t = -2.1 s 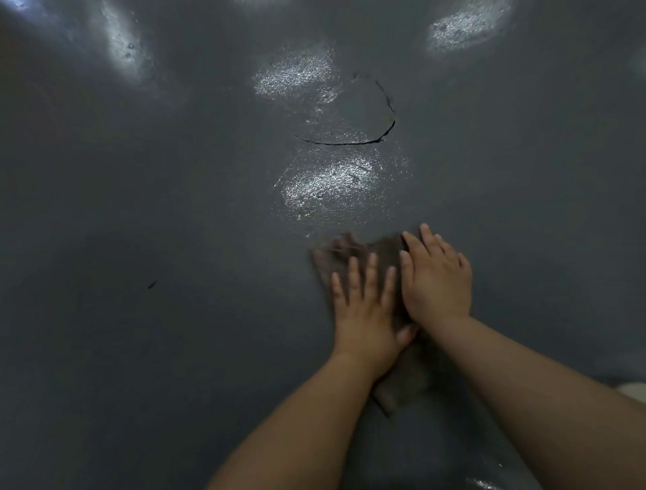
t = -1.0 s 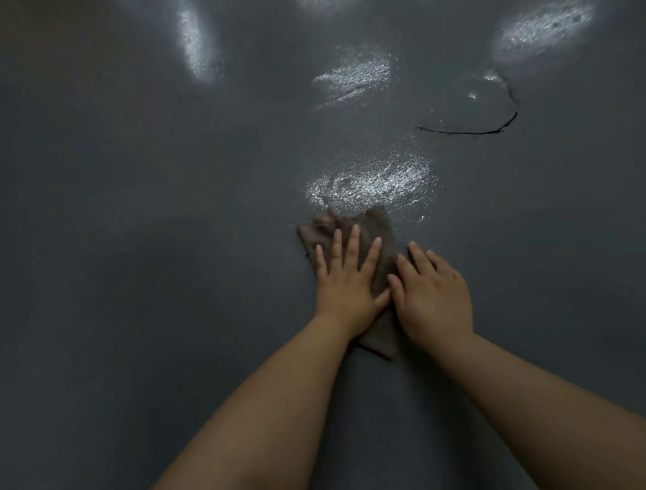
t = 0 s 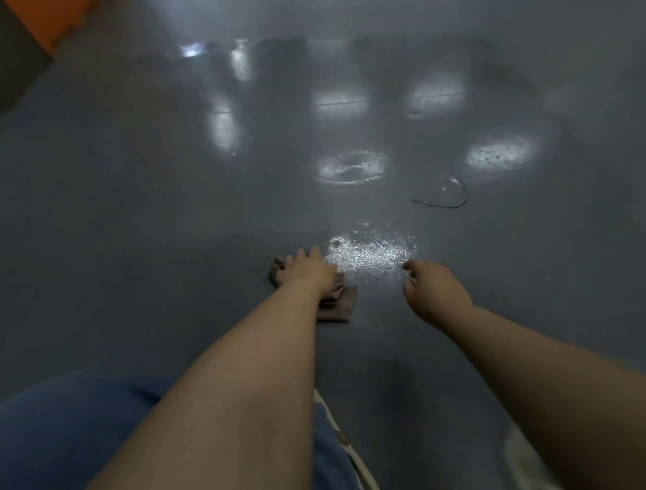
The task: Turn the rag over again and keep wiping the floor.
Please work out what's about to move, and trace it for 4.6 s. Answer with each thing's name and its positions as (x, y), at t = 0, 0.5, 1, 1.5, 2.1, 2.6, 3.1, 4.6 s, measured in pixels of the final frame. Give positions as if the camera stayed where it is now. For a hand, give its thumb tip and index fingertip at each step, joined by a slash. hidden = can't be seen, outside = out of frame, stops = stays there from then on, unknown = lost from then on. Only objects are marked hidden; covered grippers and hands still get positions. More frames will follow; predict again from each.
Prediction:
brown cloth rag: (321, 290) (319, 286) (307, 283) (327, 275) (311, 293) (341, 295) (254, 292) (181, 254)
left hand: (332, 262)/(312, 244) (330, 271)/(311, 254) (298, 290)/(297, 270) (339, 286)/(337, 258) (320, 317)/(322, 290) (366, 319)/(360, 275) (282, 295)/(252, 281) (204, 253)/(175, 236)
right hand: (409, 278)/(403, 261) (371, 270)/(365, 255) (334, 297)/(330, 290) (336, 301)/(350, 295) (379, 276)/(392, 267) (366, 272)/(377, 263) (317, 265)/(327, 254) (251, 242)/(264, 233)

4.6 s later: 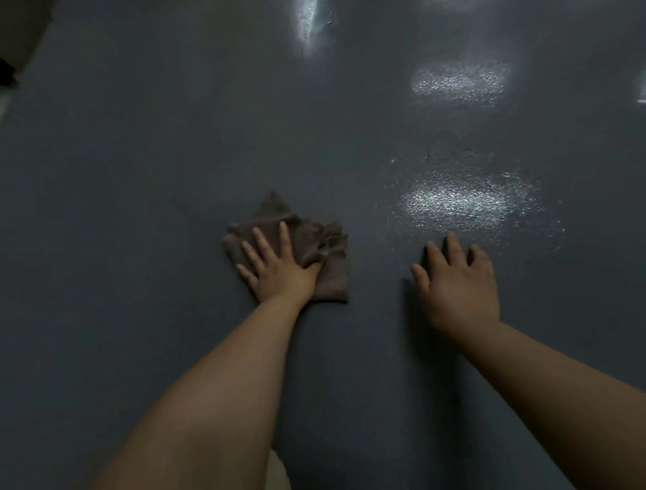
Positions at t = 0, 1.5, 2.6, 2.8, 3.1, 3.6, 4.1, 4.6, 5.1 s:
brown cloth rag: (289, 253) (291, 327) (229, 359) (279, 374) (219, 370) (315, 423) (207, 401) (315, 436) (379, 436)
left hand: (322, 255)/(280, 220) (321, 352)/(286, 297) (283, 375)/(226, 327) (322, 417)/(291, 339) (258, 387)/(203, 344) (376, 472)/(320, 386) (253, 404)/(190, 379) (384, 463)/(312, 397) outside/(349, 415)
right hand: (415, 262)/(432, 238) (411, 345)/(422, 311) (352, 360)/(367, 323) (349, 365)/(366, 328) (353, 398)/(365, 355) (371, 419)/(382, 393) (369, 411)/(379, 373) (392, 439)/(407, 418) (340, 447)/(366, 410)

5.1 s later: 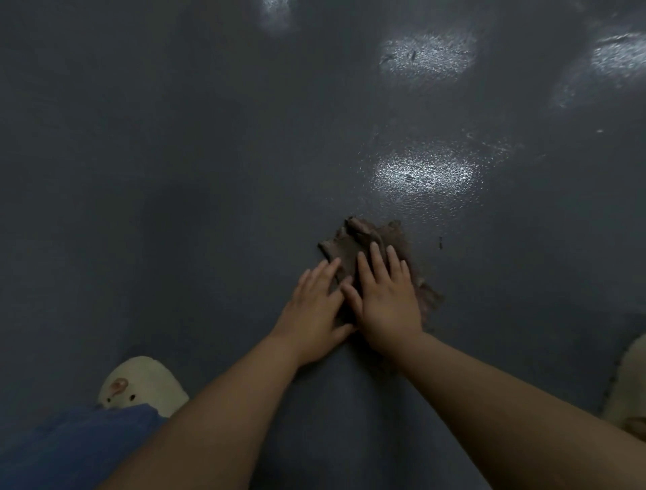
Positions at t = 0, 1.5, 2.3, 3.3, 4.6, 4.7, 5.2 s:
brown cloth rag: (378, 278) (412, 293) (479, 322) (555, 350) outside outside outside
left hand: (358, 317)/(352, 265) (360, 310)/(337, 252) (436, 360)/(422, 289) (464, 357)/(459, 303) outside outside outside
right hand: (346, 286)/(364, 270) (381, 297)/(377, 273) (455, 337)/(450, 308) (556, 364)/(531, 332) outside outside outside

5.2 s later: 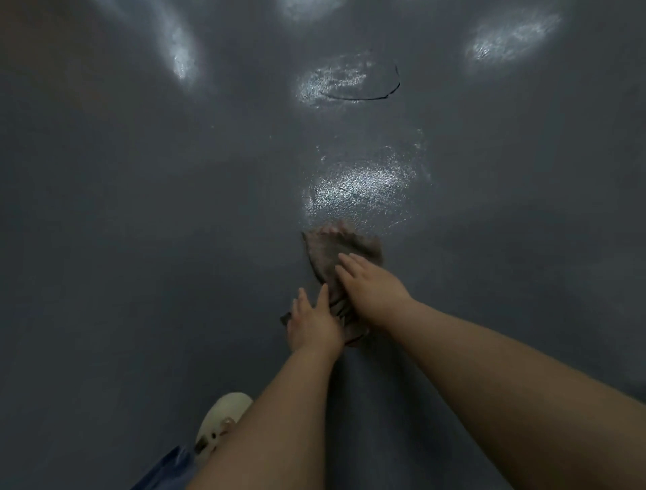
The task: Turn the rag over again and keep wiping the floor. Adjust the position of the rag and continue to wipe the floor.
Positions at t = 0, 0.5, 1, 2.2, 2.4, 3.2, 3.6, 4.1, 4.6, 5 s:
brown cloth rag: (338, 281) (345, 287) (347, 291) (387, 285) (384, 284) (398, 280) (384, 269) (369, 253) (267, 284) (377, 334)
left hand: (334, 312)/(322, 280) (322, 294)/(310, 283) (340, 271)/(346, 264) (398, 343)/(390, 319) (367, 339)/(341, 306) (351, 275)/(317, 255) (350, 272)/(331, 272) (393, 254)/(388, 221) (295, 285)/(271, 260) (413, 366)/(401, 334)
right hand: (348, 278)/(336, 254) (367, 255)/(376, 256) (374, 257)/(363, 216) (405, 313)/(399, 303) (418, 292)/(419, 293) (448, 276)/(464, 270) (416, 271)/(423, 279) (407, 236)/(398, 232) (409, 275)/(408, 244) (409, 274)/(408, 244)

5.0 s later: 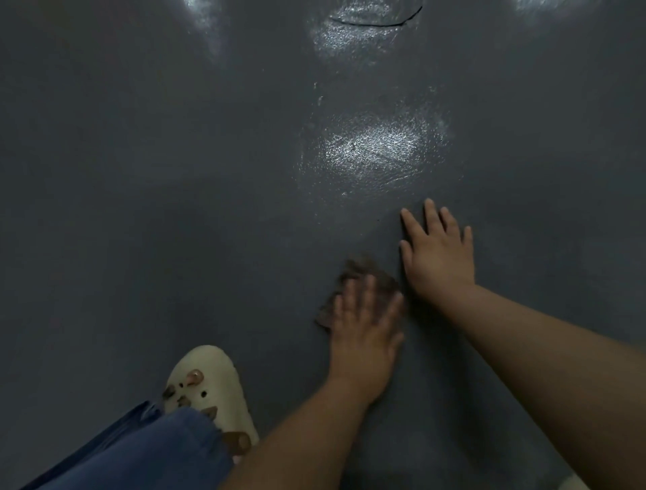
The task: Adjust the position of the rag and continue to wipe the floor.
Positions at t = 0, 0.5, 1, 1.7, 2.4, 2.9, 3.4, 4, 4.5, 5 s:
brown cloth rag: (361, 299) (245, 246) (398, 251) (504, 221) (527, 225) (485, 242) outside outside outside outside
left hand: (395, 335)/(388, 302) (275, 243)/(245, 220) (390, 248)/(392, 240) (420, 315)/(391, 231) (413, 317)/(392, 231) (411, 317)/(392, 233) (491, 291)/(476, 217) (553, 320)/(530, 230) stops
right hand: (402, 238)/(406, 205) (410, 234)/(409, 205) (416, 261)/(414, 242) (490, 221)/(497, 199) (498, 236)/(508, 217) (465, 268)/(466, 255) (634, 228)/outside outside outside (629, 184)/(626, 146)

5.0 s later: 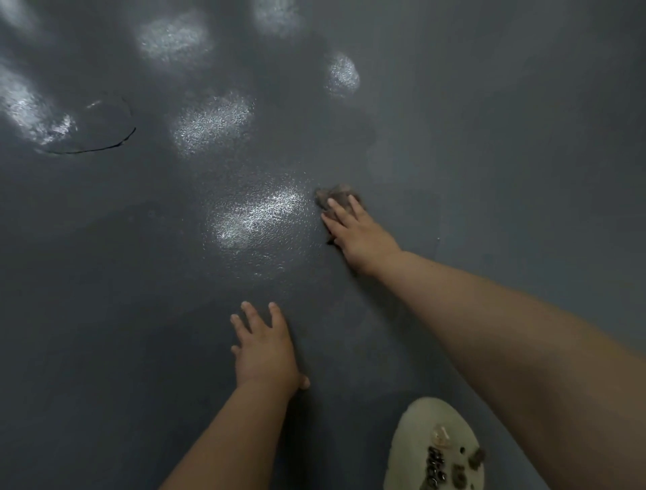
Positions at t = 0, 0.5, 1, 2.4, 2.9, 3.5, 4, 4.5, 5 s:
brown cloth rag: (340, 212) (420, 182) (332, 263) (435, 316) (316, 355) (353, 390) (314, 350) (147, 464) (233, 361)
left hand: (309, 377)/(268, 296) (309, 374)/(268, 295) (310, 377)/(270, 295) (291, 471)/(254, 374) (293, 480)/(254, 370) outside/(209, 403) outside/(111, 456) outside/(48, 453) outside/(62, 449)
right hand: (334, 233)/(322, 205) (403, 192)/(414, 167) (334, 300)/(328, 285) (397, 326)/(429, 301) (308, 382)/(302, 338) (327, 438)/(335, 390) (298, 375)/(303, 333) outside/(158, 489) (213, 393)/(220, 348)

